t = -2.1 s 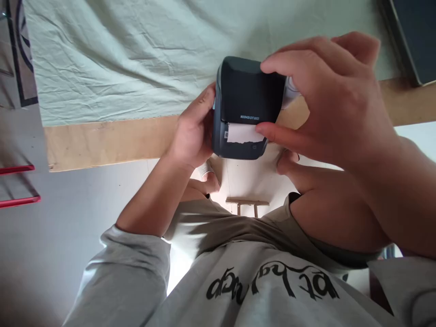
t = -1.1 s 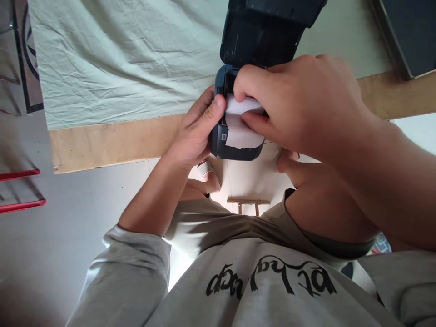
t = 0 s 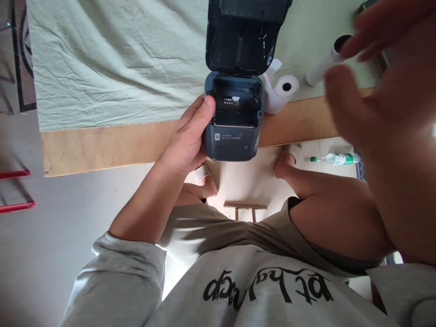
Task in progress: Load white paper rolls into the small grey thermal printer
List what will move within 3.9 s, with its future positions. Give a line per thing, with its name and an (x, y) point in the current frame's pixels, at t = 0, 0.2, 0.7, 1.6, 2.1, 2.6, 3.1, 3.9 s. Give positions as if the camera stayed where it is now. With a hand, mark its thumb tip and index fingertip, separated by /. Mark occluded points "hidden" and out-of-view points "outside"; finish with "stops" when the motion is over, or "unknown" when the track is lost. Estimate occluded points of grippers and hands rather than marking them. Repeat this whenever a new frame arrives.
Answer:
small grey thermal printer: (234, 113) (232, 112) (233, 114) (234, 115) (229, 116) (233, 116) (235, 116) (252, 100)
thick white paper roll with narrow core: (280, 94) (279, 88) (288, 98) (253, 112) (229, 122) (234, 125) (234, 140) (250, 130)
left hand: (210, 93)/(238, 96) (209, 93)/(233, 95) (210, 94)/(237, 95) (222, 112)/(229, 97) (217, 113)/(226, 95) (232, 139)/(221, 85) (225, 105)/(233, 106) (232, 87)/(244, 80)
right hand: (317, 88)/(334, 34) (272, 109)/(276, 72) (286, 115)/(285, 74) unknown

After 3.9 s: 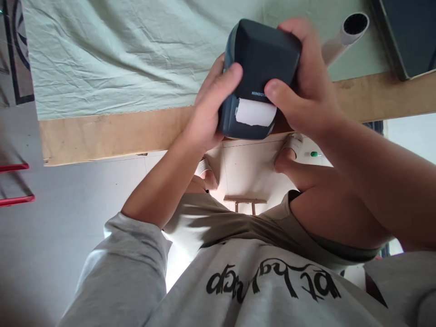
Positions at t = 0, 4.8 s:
small grey thermal printer: (258, 80) (254, 90)
thin white paper roll with wide core: (344, 38) (255, 114)
thick white paper roll with narrow core: (255, 113) (305, 85)
left hand: (238, 64)/(251, 57) (243, 110)/(240, 46)
right hand: (268, 89)/(276, 33) (319, 65)/(319, 21)

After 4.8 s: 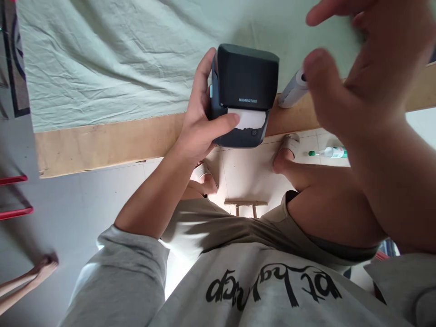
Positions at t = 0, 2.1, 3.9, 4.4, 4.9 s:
thin white paper roll with wide core: (247, 118) (247, 93) (350, 53) stops
left hand: (234, 115)/(227, 53) (226, 83)/(235, 83) (228, 83)/(242, 75) (229, 87)/(243, 69) (231, 85)/(243, 76)
right hand: (305, 69)/(302, 27) (314, 51)/(298, 41) unknown

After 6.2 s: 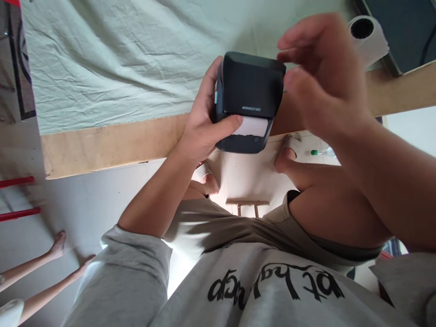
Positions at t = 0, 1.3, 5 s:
thin white paper roll with wide core: (365, 41) (365, 41) (269, 79)
thick white paper roll with narrow core: (251, 126) (243, 120) hidden
left hand: (242, 120)/(236, 59) (210, 76)/(243, 79) (226, 78)/(247, 78)

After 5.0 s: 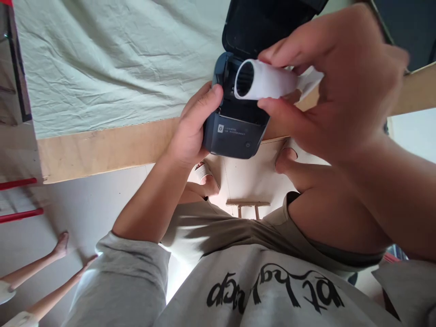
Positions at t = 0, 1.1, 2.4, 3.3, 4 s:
thin white paper roll with wide core: (267, 81) (245, 128) (238, 130) (245, 102) (247, 104)
left hand: (221, 81)/(244, 81) (234, 120)/(234, 65) (211, 94)/(219, 98) (219, 81)/(239, 85) (222, 90)/(250, 93)
right hand: (275, 90)/(277, 66) (358, 23)/(325, 21) (264, 120)/(287, 134) (287, 70)/(288, 71) (251, 112)/(253, 84)

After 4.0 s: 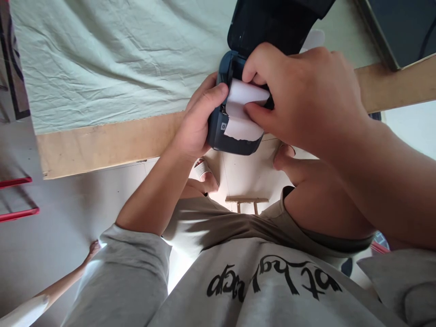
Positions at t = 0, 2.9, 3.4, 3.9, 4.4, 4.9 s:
thin white paper roll with wide core: (247, 98) (365, 31) stops
thick white paper roll with narrow core: (313, 40) (300, 76) (284, 82) (265, 88) (246, 94) (244, 106)
left hand: (223, 83)/(249, 86) (222, 82)/(241, 68) unknown
right hand: (250, 105)/(252, 78) (299, 98)/(290, 62) unknown

